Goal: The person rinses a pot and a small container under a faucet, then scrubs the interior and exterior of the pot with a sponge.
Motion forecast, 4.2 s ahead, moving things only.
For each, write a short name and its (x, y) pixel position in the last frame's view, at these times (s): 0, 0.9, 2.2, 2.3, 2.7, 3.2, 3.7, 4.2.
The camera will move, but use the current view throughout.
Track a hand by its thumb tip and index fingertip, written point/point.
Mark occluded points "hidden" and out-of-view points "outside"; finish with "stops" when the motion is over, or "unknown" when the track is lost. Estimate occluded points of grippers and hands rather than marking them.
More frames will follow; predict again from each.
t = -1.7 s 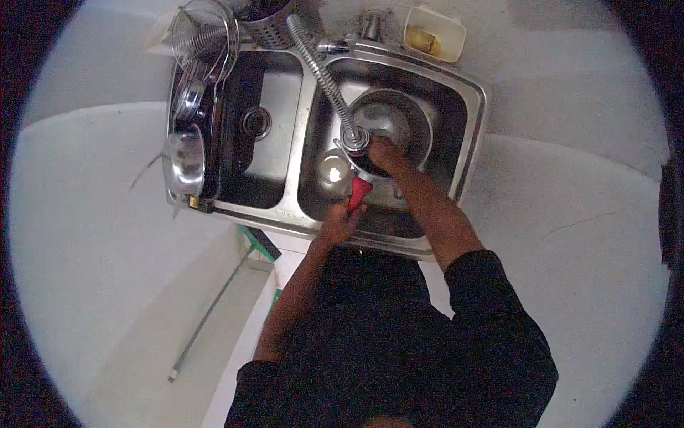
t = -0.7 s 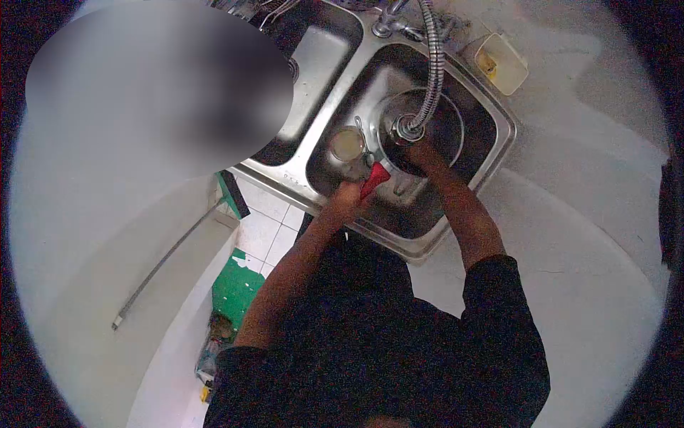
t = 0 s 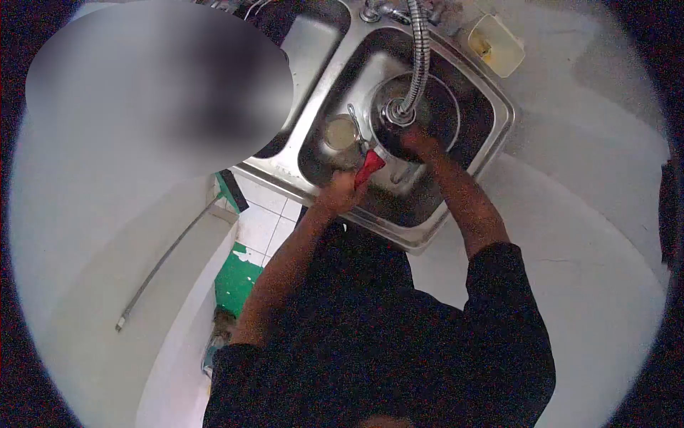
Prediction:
right hand: (392, 126)/(386, 118) (390, 131)/(388, 118) (389, 132)/(391, 121) (385, 127)/(386, 115) (386, 127)/(386, 117) (385, 119)/(384, 114) (392, 128)/(394, 118) (403, 128)/(402, 118)

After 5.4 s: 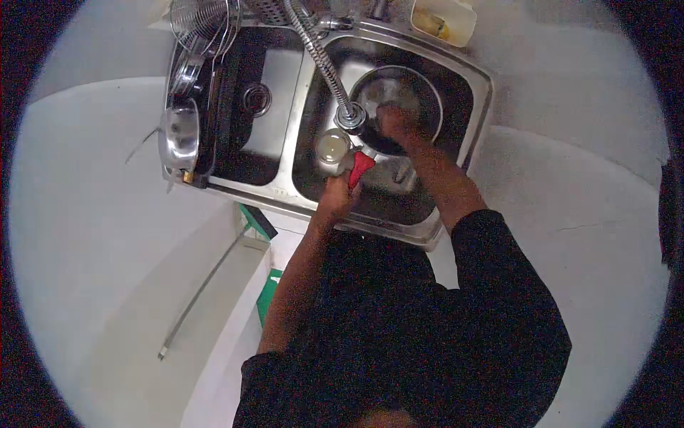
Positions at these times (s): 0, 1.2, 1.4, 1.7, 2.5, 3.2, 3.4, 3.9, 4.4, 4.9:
dark steel wool scourer: hidden hidden (391, 92) hidden hidden hidden (362, 102) (379, 102) (401, 103) (442, 108)
right hand: (384, 120)/(383, 113) (396, 112)/(397, 107) (390, 90)/(390, 88) (368, 102)/(376, 94) (366, 94)/(376, 87) (375, 125)/(380, 112) (362, 107)/(370, 95) (390, 114)/(401, 107) (392, 108)/(405, 103) (428, 111)/(433, 106)

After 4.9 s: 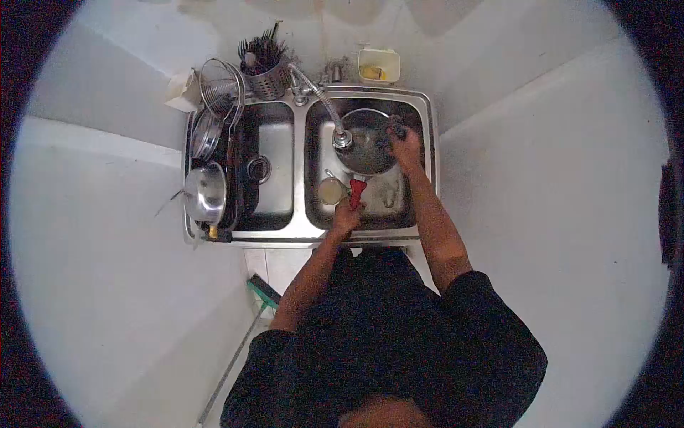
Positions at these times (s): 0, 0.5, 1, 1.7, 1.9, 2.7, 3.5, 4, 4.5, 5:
steel pot with red handle: (367, 142) (358, 150) (351, 157) (354, 156) (353, 151) (354, 149) (372, 147) (367, 143) (367, 144) (367, 158)
metal spoon: (337, 179) hidden hidden hidden hidden hidden (337, 178) (333, 181) (346, 191) (258, 180)
left hand: (363, 204)/(357, 202) (353, 212)/(349, 212) (351, 218)/(345, 218) (352, 218)/(345, 215) (350, 217)/(342, 214) (360, 206)/(355, 206) (356, 204)/(354, 201) (358, 197)/(356, 195) (365, 212)/(369, 201) (258, 185)/(256, 180)
right hand: (389, 133)/(392, 129) (403, 135)/(417, 122) (325, 85)/(321, 71) (349, 163)/(338, 159) (346, 149)/(332, 143) (334, 157)/(337, 139) (384, 194)/(380, 192) (383, 192)/(380, 200) (387, 200)/(395, 207) (380, 216)/(391, 212)

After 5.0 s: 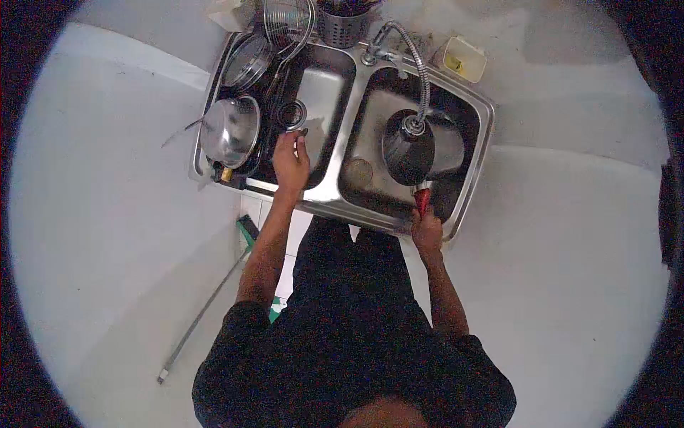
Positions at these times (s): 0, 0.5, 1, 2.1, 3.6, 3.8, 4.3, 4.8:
steel pot with red handle: (420, 148) (431, 151) (429, 149) (443, 144) (423, 164) (424, 163) (434, 164) (446, 157)
metal spoon: (297, 133) (300, 145) (302, 154) stops
flexible chrome faucet hose with spray head: (420, 68) (420, 68) (409, 74) (400, 73) (433, 74) (423, 74) (415, 86) (411, 88)
left hand: (300, 140)/(299, 134) (307, 141)/(304, 134) (421, 118)/(411, 113) (403, 118)/(391, 123) (458, 110)/(452, 113) (445, 113)/(438, 119) (434, 115)/(427, 129) (427, 118)/(421, 129)
right hand: (414, 211)/(425, 210) (425, 218)/(435, 215) (430, 213)/(440, 205) (411, 207)/(417, 214) (417, 226)/(414, 241) (418, 227)/(415, 240) (415, 229)/(419, 226) (428, 232)/(437, 227)

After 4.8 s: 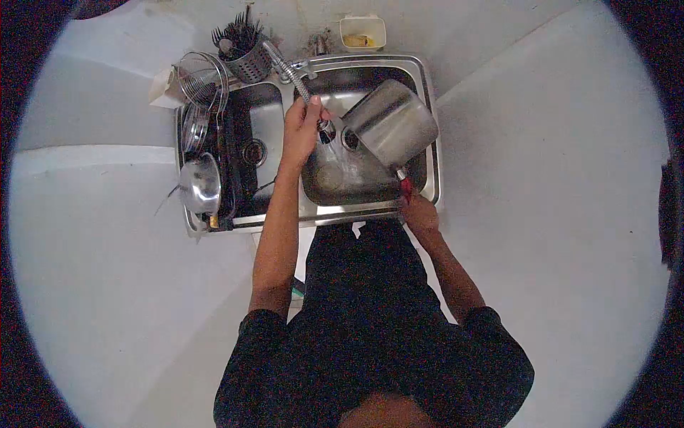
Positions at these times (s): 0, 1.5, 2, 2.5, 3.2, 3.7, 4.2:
steel pot with red handle: (391, 124) (373, 121) stops
yellow sponge: (355, 41) (355, 41) (355, 41) (355, 41) hidden hidden (386, 42)
left hand: (316, 97)/(323, 109) (308, 144)/(311, 139) (306, 142)/(304, 135) (341, 113)/(332, 102) (317, 93)/(315, 81) (305, 59)/(296, 47) (301, 54)/(300, 51)
right hand: (402, 200)/(412, 193) (392, 183)/(399, 188) (388, 173)/(396, 178) (393, 96)/(394, 96) (344, 43)/(344, 43) (345, 40)/(342, 37) (391, 34)/(384, 35)

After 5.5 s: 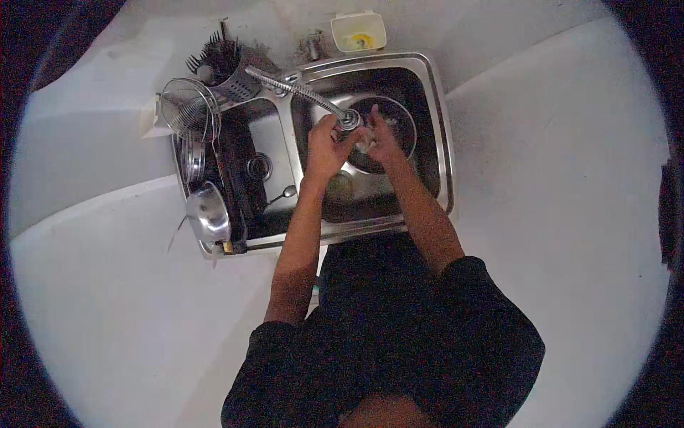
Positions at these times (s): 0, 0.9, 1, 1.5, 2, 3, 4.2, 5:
flexible chrome faucet hose with spray head: (302, 92) (302, 93) (303, 92) (302, 94) (300, 101) (289, 106) (300, 103) (300, 101)
left hand: (362, 131)/(346, 126) (361, 132)/(347, 124) (361, 132)/(346, 124) (356, 135)/(345, 126) (350, 143)/(340, 132) (337, 159)/(325, 144) (360, 139)/(345, 128) (355, 137)/(344, 131)
right hand: (377, 107)/(361, 115) (380, 126)/(368, 122) (380, 127)/(367, 123) (373, 130)/(363, 127) (360, 116)/(347, 119) (365, 114)/(368, 127) (359, 144)/(360, 139) (377, 124)/(362, 124)

